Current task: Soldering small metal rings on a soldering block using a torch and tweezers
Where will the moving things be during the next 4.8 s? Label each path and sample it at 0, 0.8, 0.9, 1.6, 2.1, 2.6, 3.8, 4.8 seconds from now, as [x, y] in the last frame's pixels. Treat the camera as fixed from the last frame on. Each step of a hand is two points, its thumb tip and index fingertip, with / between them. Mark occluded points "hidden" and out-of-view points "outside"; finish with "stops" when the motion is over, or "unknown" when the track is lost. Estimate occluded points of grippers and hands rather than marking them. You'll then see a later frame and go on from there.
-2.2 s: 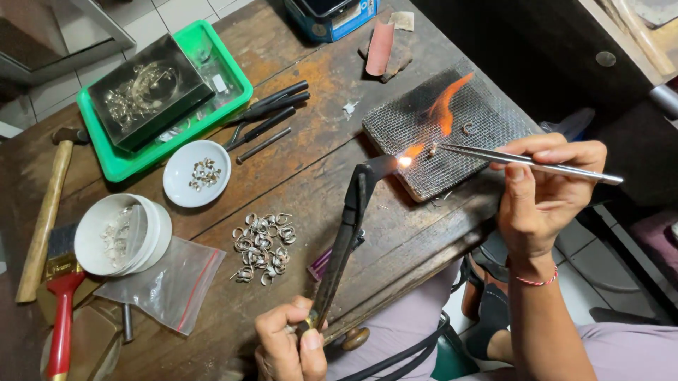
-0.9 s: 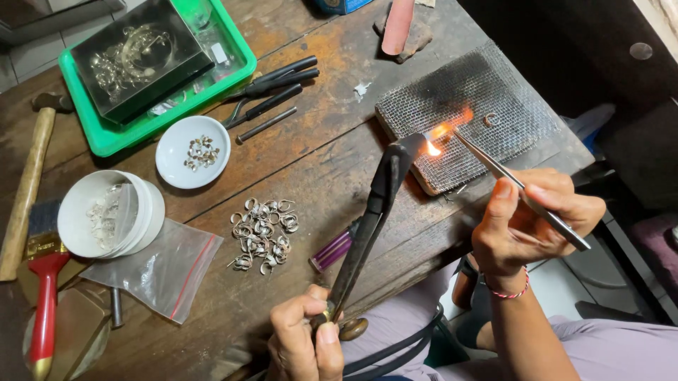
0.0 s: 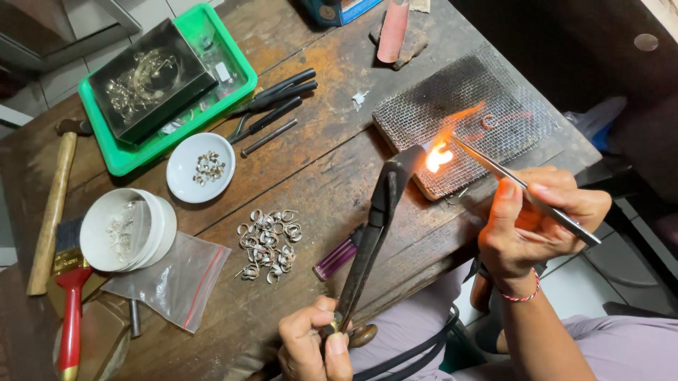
black gas torch: [373, 235] [364, 233] [364, 234] [374, 239] [352, 232] [342, 234] [371, 250] [385, 248]
metal tweezers: [525, 190] [526, 188] [526, 189] [525, 187] [531, 192] [533, 192] [535, 202] [524, 212]
left hand: [336, 336]/[325, 316] [331, 337]/[320, 319] [332, 337]/[320, 320] [334, 340]/[326, 323] [330, 348]/[310, 328] [323, 348]/[300, 331] [338, 353]/[328, 332] [344, 350]/[339, 334]
right hand: [512, 180]/[535, 189] [513, 182]/[536, 187] [513, 181]/[536, 188] [514, 180]/[535, 188] [522, 184]/[544, 192] [524, 186]/[548, 196] [526, 196]/[548, 203] [516, 208]/[545, 221]

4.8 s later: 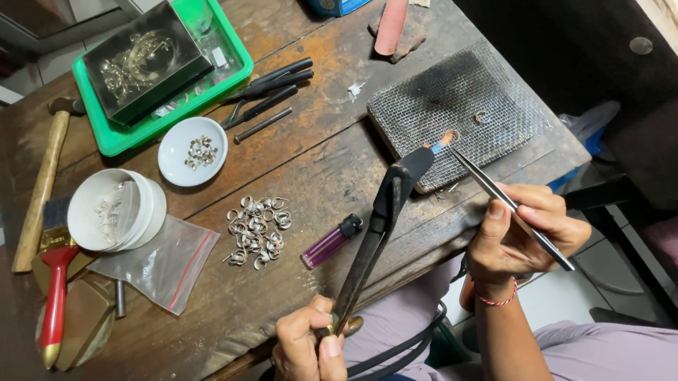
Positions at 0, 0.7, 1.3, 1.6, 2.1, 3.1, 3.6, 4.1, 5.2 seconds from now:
black gas torch: [374, 238] [374, 240] [379, 236] [380, 236] [380, 232] [387, 231] [390, 225] [390, 226] [381, 229]
left hand: [328, 336]/[324, 321] [326, 332]/[324, 317] [330, 325]/[328, 312] [331, 325]/[329, 312] [330, 323]/[329, 310] [338, 322]/[334, 305] [339, 317]/[336, 302] [340, 315]/[339, 301] [339, 318]/[330, 310]

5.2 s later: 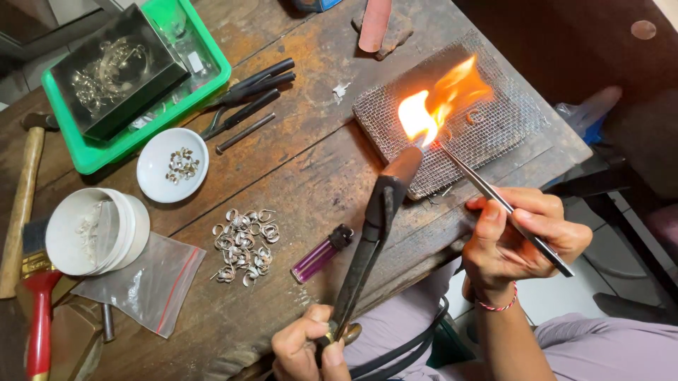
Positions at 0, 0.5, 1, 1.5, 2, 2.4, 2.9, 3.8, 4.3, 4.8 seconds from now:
black gas torch: [371, 241] [373, 241] [375, 239] [380, 237] [379, 243] [377, 244] [377, 242] [317, 233] [327, 240] [327, 239]
metal tweezers: [505, 210] [506, 211] [506, 210] [506, 210] [506, 212] [505, 211] [504, 211] [514, 234] [443, 257] [440, 252]
left hand: [328, 342]/[321, 330] [330, 339]/[326, 325] [333, 336]/[328, 323] [336, 332]/[330, 321] [332, 341]/[325, 328] [332, 340]/[331, 328] [334, 340]/[329, 326] [305, 344]/[287, 326] [298, 350]/[292, 326] [296, 348]/[293, 326]
right hand: [497, 199]/[531, 219] [498, 200]/[531, 218] [497, 201]/[531, 217] [497, 199]/[531, 218] [497, 201]/[531, 219] [497, 199]/[530, 219] [497, 200]/[528, 219] [505, 222]/[536, 242] [427, 248]/[457, 260] [425, 242]/[453, 251]

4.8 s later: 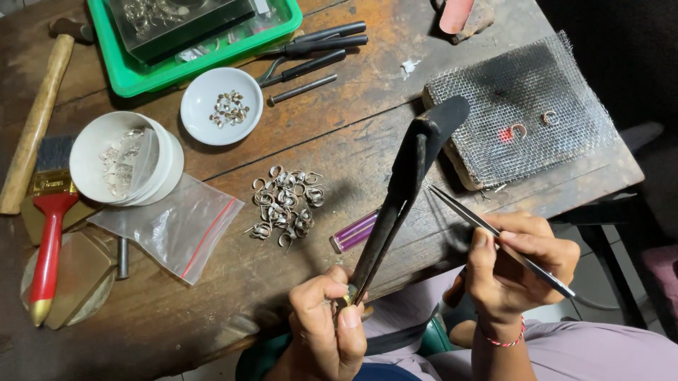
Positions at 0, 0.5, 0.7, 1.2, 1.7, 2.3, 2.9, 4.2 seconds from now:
black gas torch: [392, 208] [380, 206] [383, 206] [382, 207] [385, 209] [379, 206] [375, 208] [392, 218]
metal tweezers: [502, 241] [606, 204] [607, 200] [606, 192] [613, 191] [660, 190] [656, 187] [463, 240]
small silver ring: [517, 131] [517, 131] [517, 131] [512, 131] [515, 133] [545, 141] [558, 123] [558, 123]
left hand: [349, 311]/[342, 290] [349, 306]/[333, 290] [350, 306]/[332, 288] [350, 308]/[331, 288] [349, 308]/[333, 290] [347, 307]/[330, 288] [349, 308]/[327, 288] [351, 322]/[349, 295]
right hand: [486, 230]/[517, 242] [592, 190]/[619, 208] [593, 187]/[618, 203] [594, 176]/[618, 192] [602, 174]/[630, 192] [661, 178]/outside [645, 170]/[669, 187] [450, 254]/[441, 250]

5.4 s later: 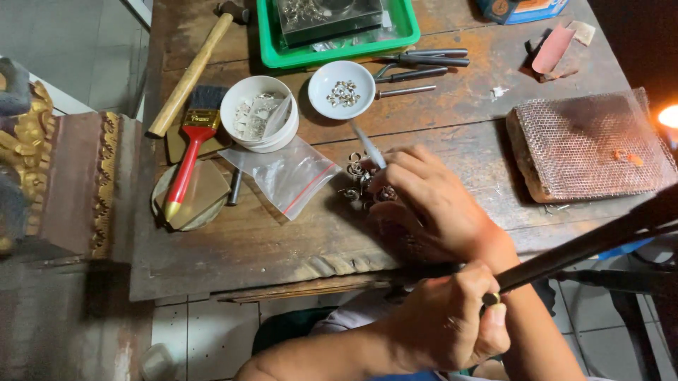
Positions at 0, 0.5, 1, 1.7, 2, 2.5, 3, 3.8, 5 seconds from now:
black gas torch: [593, 243] [582, 252] [620, 243] [629, 251] [633, 238] [558, 192] [517, 171] [517, 167] [493, 181]
metal tweezers: [371, 150] [352, 142] [355, 144] [470, 142] [453, 127] [544, 268] [576, 226] [638, 221] [672, 203]
small silver ring: hidden hidden hidden hidden hidden hidden hidden [575, 156] [600, 150]
pile of silver rings: [366, 182] [390, 163] [412, 146] [409, 159] stops
left hand: [494, 309]/[491, 286] [491, 309]/[491, 286] [505, 308]/[504, 285] [527, 307]/[523, 285] [522, 301]/[522, 281] [495, 267]/[485, 245] [476, 245]/[466, 220] [477, 245]/[470, 227] [457, 258]/[442, 238]
right hand: [376, 205]/[378, 198] [359, 183]/[372, 188] [361, 179]/[365, 182] [451, 174]/[451, 164] [441, 167]/[439, 165] [527, 248]/[535, 218] [561, 215]/[566, 203] [620, 212]/[634, 212] [653, 192]/[676, 199]

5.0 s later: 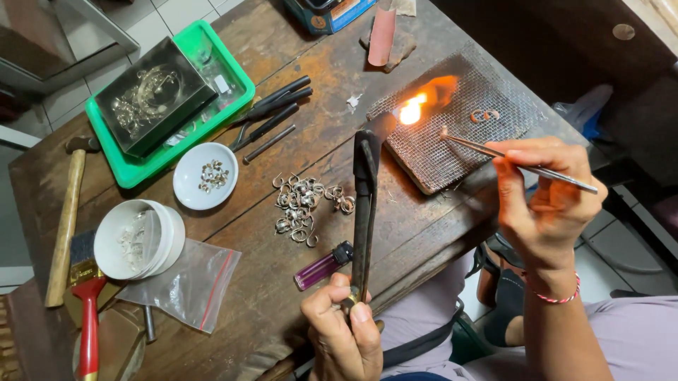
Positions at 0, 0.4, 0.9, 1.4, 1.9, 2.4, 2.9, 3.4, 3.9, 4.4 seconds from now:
black gas torch: [363, 210] [392, 219] [380, 227] [389, 225] [388, 228] [392, 231] [393, 237] [398, 236] [354, 227] [383, 228]
metal tweezers: [519, 163] [560, 171] [574, 161] [569, 148] [562, 144] [560, 179] [534, 190] [525, 181] [528, 165] [518, 158]
small silver ring: [444, 132] [459, 136] [459, 136] [463, 137] [463, 135] [441, 141] [441, 141] [441, 141] [441, 141] [430, 123]
left hand: [357, 310]/[342, 290] [370, 322]/[356, 300] [370, 330]/[357, 314] [376, 327]/[364, 312] [373, 328]/[360, 315] [373, 333]/[362, 318] [368, 334]/[359, 319] [369, 336]/[359, 321] [355, 333]/[335, 321] [367, 328]/[353, 316]
right hand: [501, 157]/[519, 160] [549, 163]/[568, 167] [564, 156]/[596, 163] [553, 144]/[584, 144] [544, 136]/[578, 141] [535, 170]/[567, 178] [514, 181]/[546, 185] [506, 173]/[540, 180] [513, 157]/[542, 161] [500, 151]/[530, 155]

